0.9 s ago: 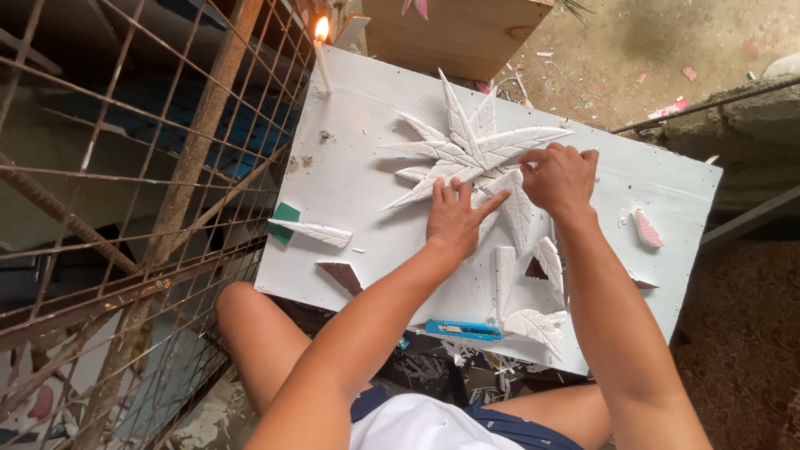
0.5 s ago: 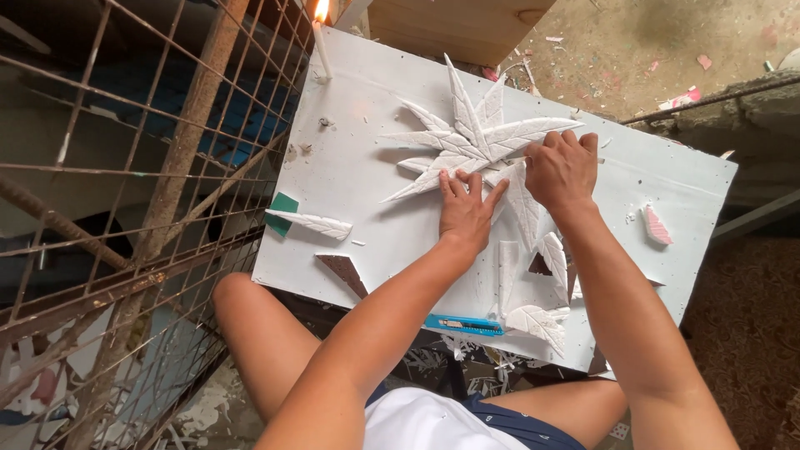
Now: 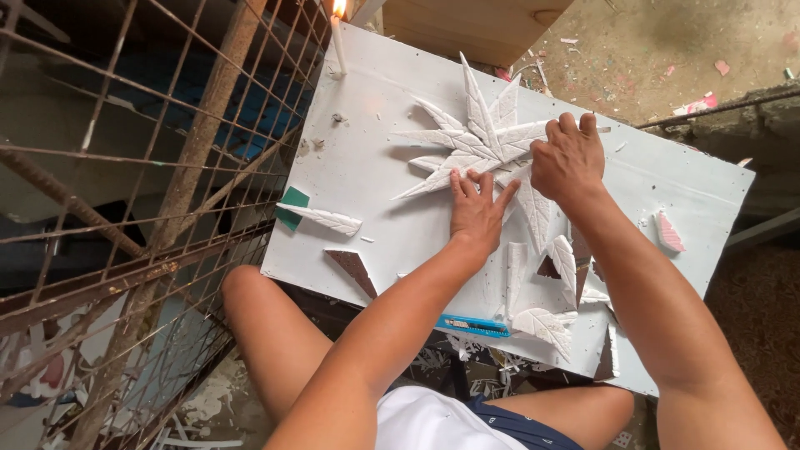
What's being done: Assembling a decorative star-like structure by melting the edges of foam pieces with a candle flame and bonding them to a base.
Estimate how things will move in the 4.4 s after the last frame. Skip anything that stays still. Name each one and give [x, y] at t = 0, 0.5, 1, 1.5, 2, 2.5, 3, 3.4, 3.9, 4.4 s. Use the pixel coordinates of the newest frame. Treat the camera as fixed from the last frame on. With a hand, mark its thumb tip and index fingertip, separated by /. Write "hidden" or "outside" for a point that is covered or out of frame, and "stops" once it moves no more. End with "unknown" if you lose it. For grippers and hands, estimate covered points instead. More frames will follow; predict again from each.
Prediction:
broad white foam leaf: [534, 207] [534, 207] [528, 194] [524, 192] [525, 193] [526, 187] [522, 185] [526, 181] stops
left hand: [492, 222]/[516, 181] [494, 223]/[515, 182] [493, 228]/[515, 178] [487, 229]/[503, 183] [484, 232]/[499, 186] [478, 231]/[499, 185] [456, 218]/[480, 182] [454, 211]/[483, 184] stops
right hand: [547, 156]/[545, 160] [534, 211]/[558, 178] [514, 213]/[533, 181] [512, 207]/[527, 176] [509, 208]/[526, 177] [510, 193]/[521, 171] stops

